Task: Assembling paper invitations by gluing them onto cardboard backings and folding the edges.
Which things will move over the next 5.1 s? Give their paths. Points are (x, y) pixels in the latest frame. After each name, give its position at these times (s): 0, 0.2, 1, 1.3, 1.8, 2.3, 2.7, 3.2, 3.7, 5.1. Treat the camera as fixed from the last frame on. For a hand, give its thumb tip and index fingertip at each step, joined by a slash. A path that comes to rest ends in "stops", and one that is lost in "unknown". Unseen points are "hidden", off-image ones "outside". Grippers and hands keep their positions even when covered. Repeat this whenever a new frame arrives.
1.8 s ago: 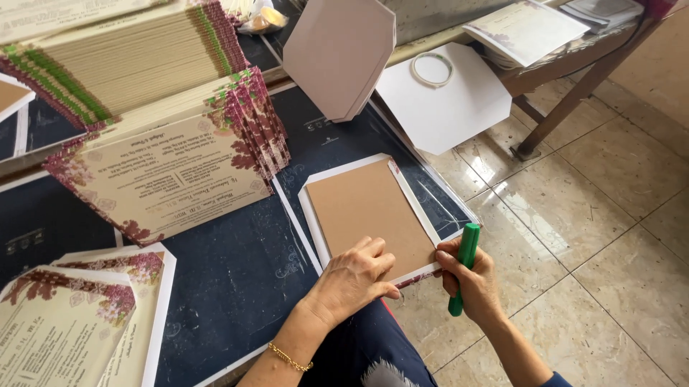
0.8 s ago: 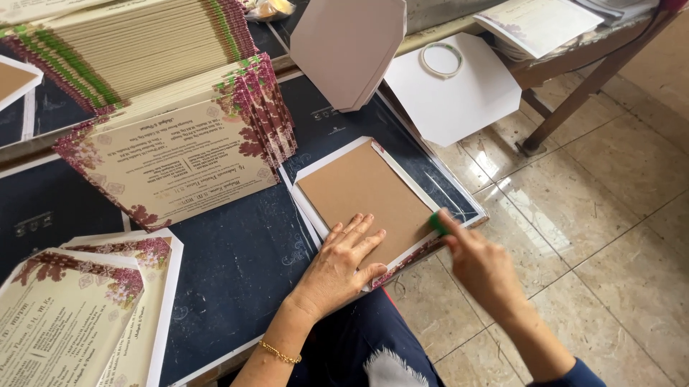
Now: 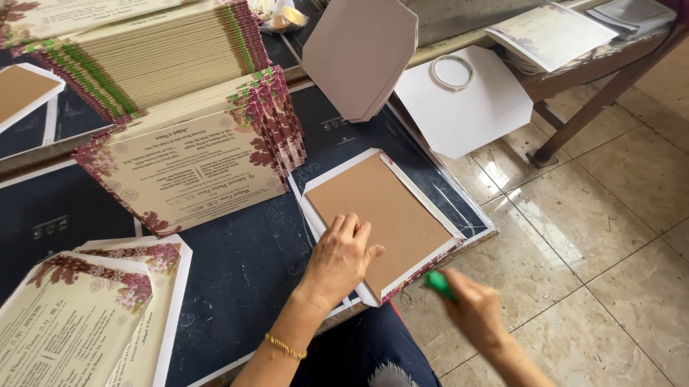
green plastic folding tool: (439, 285) (466, 308) (487, 277) (484, 279) (443, 239) (459, 231) (441, 235) (343, 313) (415, 308) (460, 241)
floral invitation with cardboard backing: (381, 224) (385, 227) (390, 244) (385, 243) (377, 233) (378, 238) (374, 238) (381, 233) (381, 246) (384, 218)
left hand: (381, 249)/(368, 229) (385, 245)/(375, 238) (402, 308)/(396, 278) (411, 311)/(389, 279) (420, 274)/(405, 225) (378, 305)/(374, 255) (360, 285)/(370, 257) (335, 240)/(353, 228) (350, 263)/(347, 236) (395, 274)/(394, 246)
right hand: (430, 288)/(436, 273) (465, 305)/(459, 287) (455, 298)/(462, 253) (457, 273)/(467, 256) (456, 251)/(444, 228) (462, 248)/(463, 220) (452, 255)/(444, 221) (347, 329)/(340, 296) (403, 317)/(410, 285) (465, 258)/(461, 228)

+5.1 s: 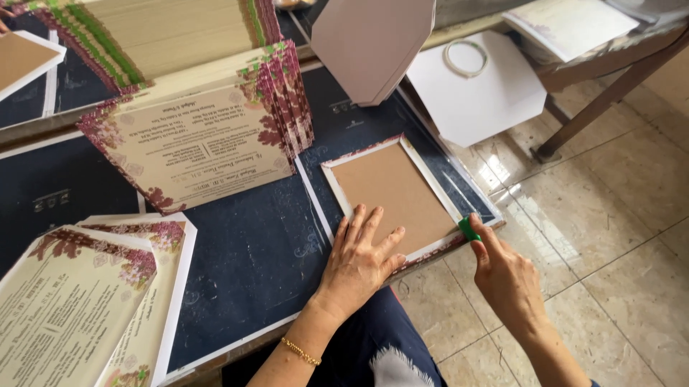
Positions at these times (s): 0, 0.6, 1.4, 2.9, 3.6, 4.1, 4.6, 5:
green plastic folding tool: (469, 229) (467, 225) (333, 255) (421, 195) (268, 123) (421, 180) (472, 208) (504, 255)
floral invitation with cardboard backing: (394, 202) (391, 199) (345, 239) (340, 242) (185, 151) stops
floral invitation with cardboard backing: (61, 310) (61, 310) (61, 310) (61, 310) (55, 351) (4, 366) (221, 286) (353, 237)
left hand: (403, 259)/(403, 231) (416, 254)/(399, 233) (300, 292)/(250, 243) (289, 306)/(277, 263) outside outside unknown
right hand: (473, 246)/(471, 215) (471, 239)/(464, 213) (335, 264)/(318, 243) (387, 196)/(397, 192) (256, 134)/(284, 130) (404, 193)/(428, 195) (464, 214)/(469, 193) (499, 259)/(503, 233)

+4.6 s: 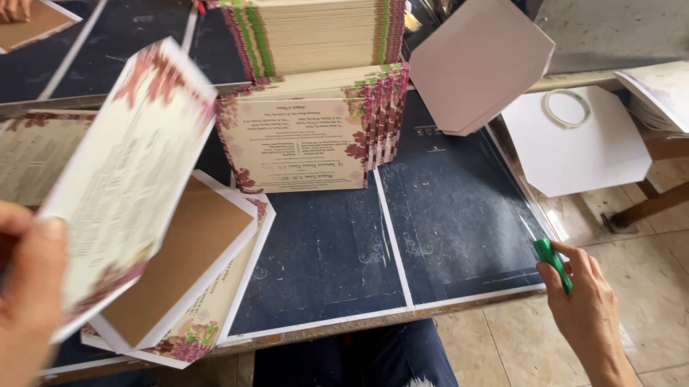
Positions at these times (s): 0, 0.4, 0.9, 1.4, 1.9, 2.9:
green plastic folding tool: (552, 263) (578, 322) (502, 271) (504, 273) (484, 268) (543, 318)
floral invitation with cardboard backing: (291, 272) (422, 260) (424, 243) (421, 253) (422, 253) (454, 251)
right hand: (543, 267)/(552, 247) (571, 325)/(581, 298) (513, 303)/(499, 273) (505, 301)/(507, 267) (498, 316)/(493, 269) (509, 332)/(516, 288)

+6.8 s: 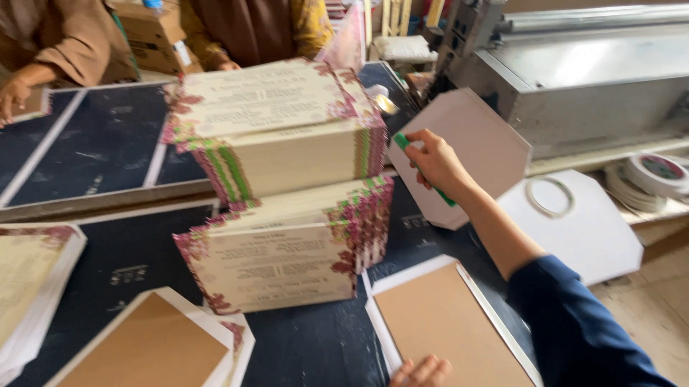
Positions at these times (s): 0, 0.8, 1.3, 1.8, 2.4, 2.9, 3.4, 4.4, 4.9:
green plastic folding tool: (420, 167) outside outside outside outside outside outside outside outside
floral invitation with cardboard backing: (452, 333) (462, 354) (464, 345) outside (468, 374) (467, 381) (458, 374) (472, 372) (473, 363)
left hand: outside/(450, 369) outside (427, 315)/(433, 289) outside outside/(470, 385) outside (415, 361)/(439, 356) outside outside
right hand: (408, 149)/(406, 142) outside outside outside outside outside outside outside outside

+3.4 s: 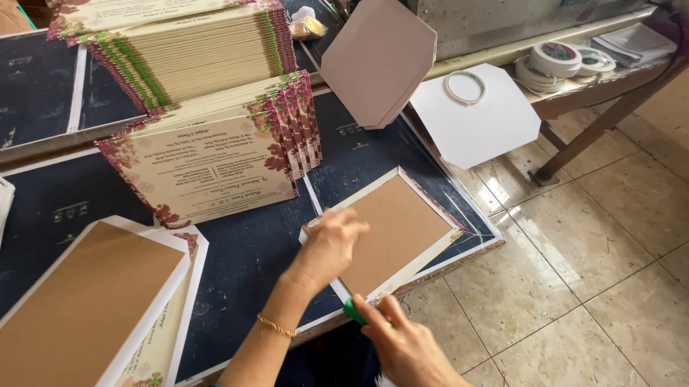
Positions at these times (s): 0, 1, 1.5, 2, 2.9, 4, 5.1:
green plastic folding tool: (356, 312) (474, 277) (483, 250) (400, 288) (395, 360) (400, 258) (298, 152)
floral invitation with cardboard backing: (382, 236) (396, 234) (391, 221) (384, 225) (400, 218) (345, 274) (213, 175)
floral invitation with cardboard backing: (84, 305) (84, 305) (84, 305) (84, 305) (84, 305) (84, 305) (71, 320)
left hand: (346, 233)/(367, 227) (401, 304)/(397, 283) (414, 279)/(412, 248) (386, 280)/(394, 259) (390, 295)/(394, 267) (338, 285)/(308, 242) (155, 324)/(147, 269)
right hand: (369, 330)/(355, 302) (445, 300)/(454, 272) (473, 253)/(492, 236) (409, 311)/(401, 280) (394, 363)/(392, 360) (421, 263)/(401, 246) (280, 161)/(306, 163)

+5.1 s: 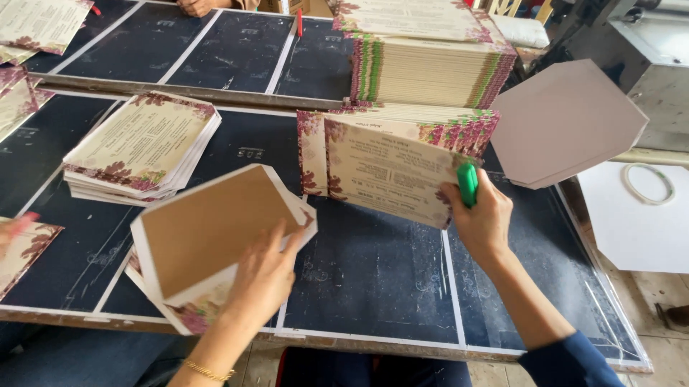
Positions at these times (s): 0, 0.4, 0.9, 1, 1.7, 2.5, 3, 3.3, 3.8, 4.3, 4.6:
green plastic folding tool: (467, 184) (437, 166) (521, 301) (546, 323) (587, 360) (482, 332) (460, 376) outside (613, 367) (521, 343) (598, 335)
floral invitation with cardboard backing: (393, 174) (365, 163) stops
floral invitation with cardboard backing: (215, 236) (213, 232) (248, 205) (278, 219) (505, 282) (507, 288) (503, 293) (519, 308) (512, 286) (519, 280) (519, 279)
left hand: (286, 272)/(304, 226) (231, 275)/(230, 259) (222, 247)/(223, 248) (249, 254)/(246, 249) (540, 345)/(541, 311) (475, 340)/(486, 313) (461, 278)/(469, 259) outside/(519, 342) (543, 376)/(539, 326) (524, 361)/(528, 315) (520, 346)/(528, 317)
right hand: (446, 185)/(470, 196) (420, 169)/(445, 181) (507, 306)/(519, 292) (538, 327)/(542, 310) outside/(569, 328) (535, 383)/(514, 322) outside/(462, 354) outside/(572, 374) (587, 368)/(612, 358) (561, 382)/(553, 330) (600, 365)/(593, 325)

